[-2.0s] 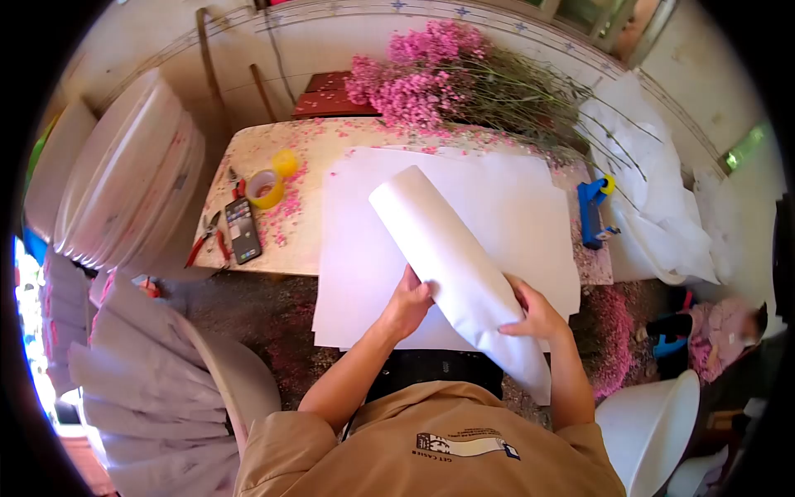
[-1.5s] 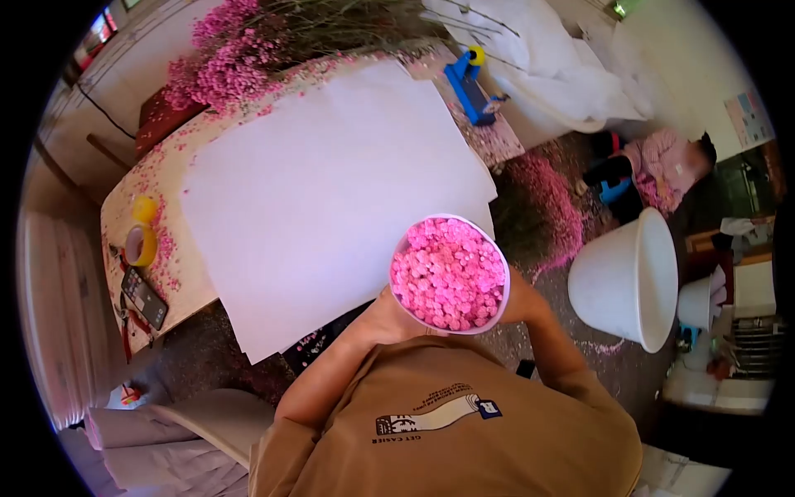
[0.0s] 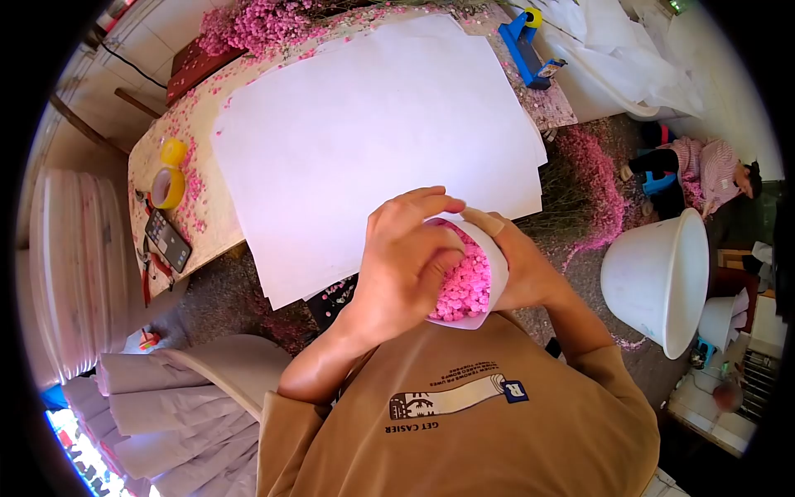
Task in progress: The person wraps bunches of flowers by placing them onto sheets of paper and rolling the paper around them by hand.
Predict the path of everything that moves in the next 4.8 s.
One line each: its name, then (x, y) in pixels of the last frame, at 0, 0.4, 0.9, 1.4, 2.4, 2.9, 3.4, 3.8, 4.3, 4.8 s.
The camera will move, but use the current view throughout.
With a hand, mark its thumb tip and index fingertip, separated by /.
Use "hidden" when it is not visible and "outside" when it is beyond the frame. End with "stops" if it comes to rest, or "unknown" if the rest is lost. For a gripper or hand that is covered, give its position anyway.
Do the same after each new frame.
paper-wrapped pink bouquet: (465, 273) (471, 272) (451, 272) (452, 270) (37, 236) hidden hidden outside hidden hidden
left hand: (446, 256)/(459, 241) (460, 268)/(470, 249) (389, 228)/(401, 207) (377, 222)/(387, 205) unknown

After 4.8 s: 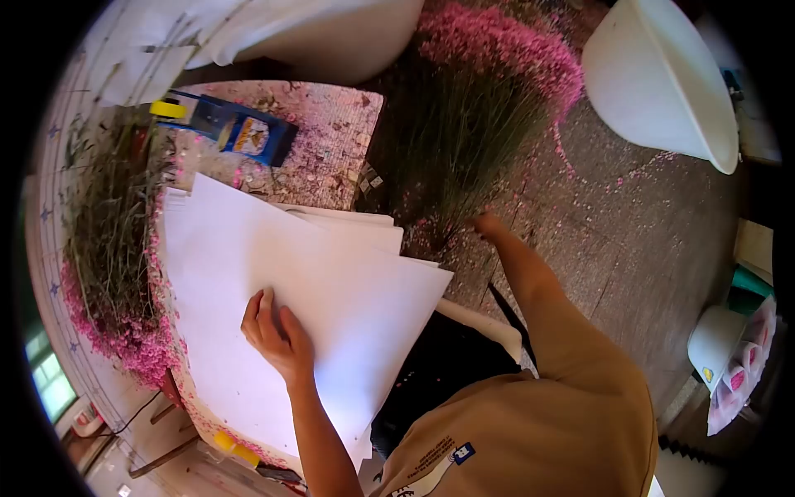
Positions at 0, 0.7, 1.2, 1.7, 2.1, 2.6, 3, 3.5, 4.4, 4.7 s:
bunch of pink flowers: (484, 112) (478, 103) (509, 24) hidden (144, 265) (262, 290) (236, 445) (254, 457) (262, 473) (257, 462)
left hand: (283, 310)/(270, 291) (274, 314)/(267, 292) (278, 351)/(265, 333) (364, 432)/(335, 425) (374, 405)/(361, 397) (365, 442)/(333, 418) (334, 470)/(323, 460) (268, 468)/(265, 464) (274, 489)/(271, 487) (260, 475)/(260, 472)
right hand: (468, 220)/(473, 221) (451, 186)/(436, 186) outside unknown

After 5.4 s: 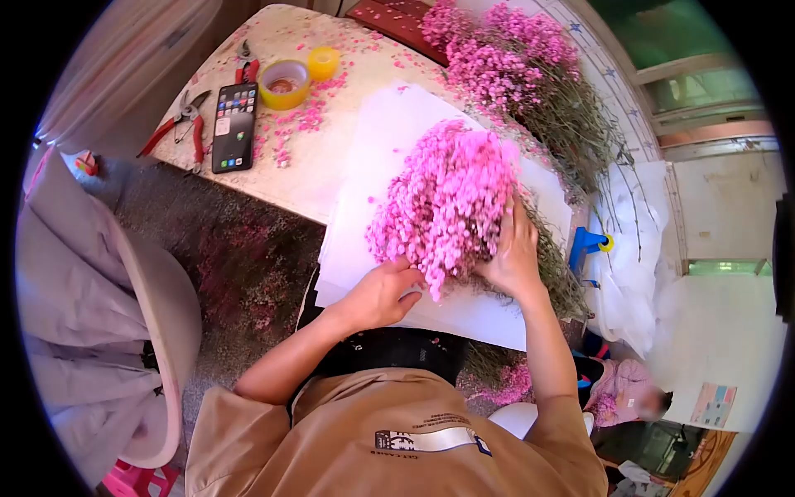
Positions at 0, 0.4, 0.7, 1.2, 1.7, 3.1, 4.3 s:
bunch of pink flowers: (466, 217) (490, 200) (517, 252) (525, 265) (545, 283) (532, 280) (543, 296)
left hand: (414, 301)/(420, 286) (439, 270)/(462, 247) (491, 280)/(538, 256) (457, 271)/(492, 242) (485, 290)/(527, 260) (570, 353)/(579, 355) (569, 303)/(568, 303)
right hand: (477, 270)/(514, 198) (525, 214)/(524, 164) (527, 226)/(505, 200) (633, 291)/(627, 290) (581, 315)/(573, 315) (584, 329)/(581, 323) (580, 325)/(571, 331)

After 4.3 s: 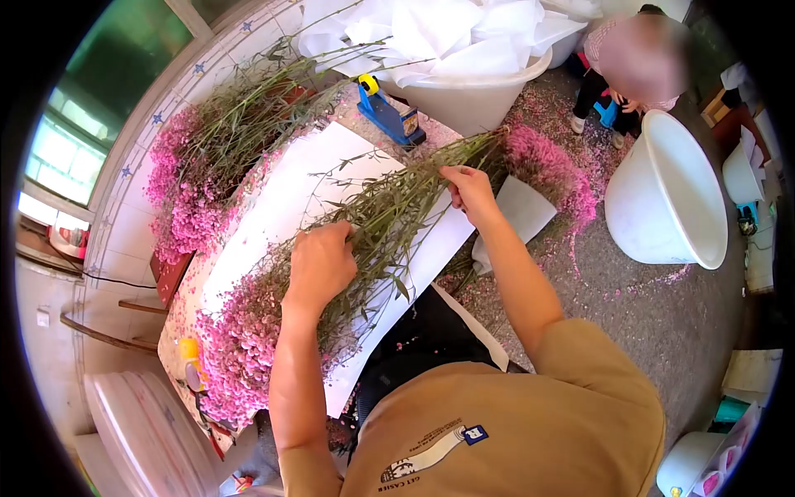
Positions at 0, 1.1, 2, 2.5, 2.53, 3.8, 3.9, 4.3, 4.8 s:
bunch of pink flowers: (342, 261) (346, 255) (343, 245) (336, 250) (336, 249) (325, 273) (320, 274) (319, 268) (317, 269)
left hand: (343, 243)/(346, 240) (345, 211)/(342, 210) (408, 173)/(406, 171) (406, 185)/(404, 180) (404, 185)/(404, 172) (308, 355)/(296, 337) (295, 343)/(284, 324) (262, 304)/(256, 289) (256, 283)/(256, 272)
right hand: (445, 165)/(453, 179) (439, 175)/(443, 164) (455, 174)/(454, 158) (467, 144)/(465, 151) (466, 145)/(465, 152) (475, 161)/(483, 157) (481, 164)/(487, 158) (610, 101)/(604, 98) (557, 225)/(561, 208)

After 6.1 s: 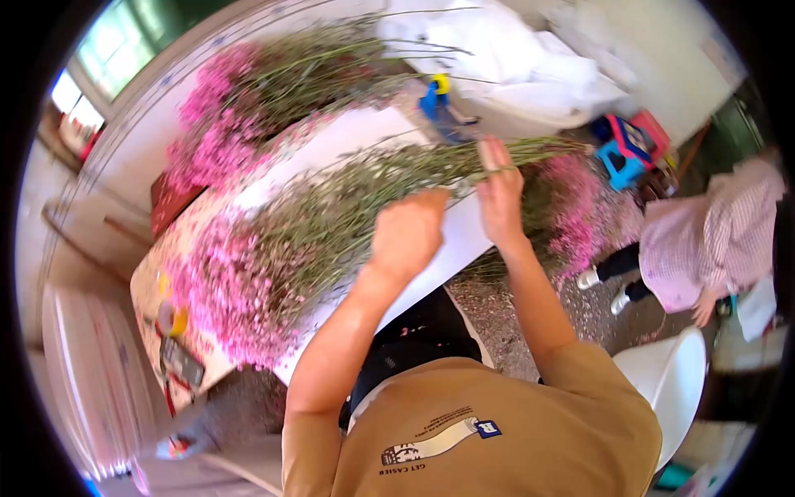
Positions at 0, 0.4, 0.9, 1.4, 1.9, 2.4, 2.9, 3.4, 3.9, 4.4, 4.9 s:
bunch of pink flowers: (323, 236) (335, 223) (308, 231) (317, 235) (333, 240) (286, 288) (266, 339) (287, 296) (276, 313) (290, 283) (273, 307)
single pink flower sprig: hidden (380, 242) (170, 343) (89, 406) hidden hidden hidden hidden hidden hidden hidden
left hand: (434, 213)/(442, 198) (440, 216)/(441, 214) (67, 384)/(67, 367) unknown
right hand: (475, 177)/(488, 140) (463, 158)/(472, 153) (464, 154)/(470, 160) (467, 157)/(472, 157) (469, 160)/(475, 158) (316, 155)/(321, 150) (218, 284)/(250, 280) (281, 293)/(257, 261) (272, 307)/(253, 284) (299, 284)/(262, 258) (281, 310)/(242, 282)

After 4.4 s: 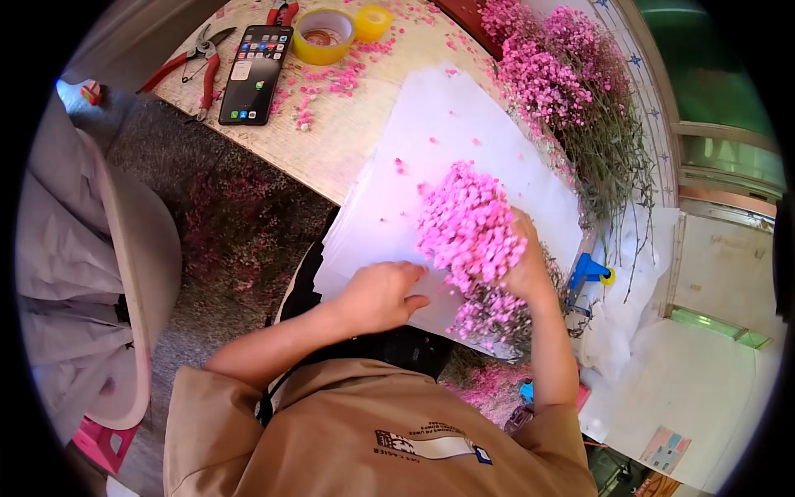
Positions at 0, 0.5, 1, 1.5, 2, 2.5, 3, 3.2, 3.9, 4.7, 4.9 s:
bunch of pink flowers: (478, 248) (462, 251) (441, 245) (447, 247) (478, 282) (520, 300) (556, 272) hidden hidden hidden hidden
white sheet of wrapping paper: (441, 211) (441, 211) (438, 221) (438, 224) (456, 221) (423, 252) (439, 239) (444, 235) (433, 242) (436, 239) (443, 226)
left hand: (423, 299)/(420, 282) (421, 315)/(444, 296) (413, 315)/(434, 295) (391, 309)/(412, 289) (441, 296)/(453, 281) (459, 249)/(460, 243) (487, 208)/(496, 183) (454, 258)/(523, 228) (451, 237)/(511, 219) (467, 230)/(525, 195) (471, 216)/(510, 183)
right hand: (479, 258)/(498, 204) (461, 261)/(479, 195) (440, 256)/(458, 182) (442, 252)/(446, 191) (444, 258)/(440, 215) (546, 296)/(578, 224) (487, 288)/(501, 229) (497, 268)/(491, 205) (501, 285)/(520, 245) (519, 259)/(500, 227) (517, 265)/(537, 215)

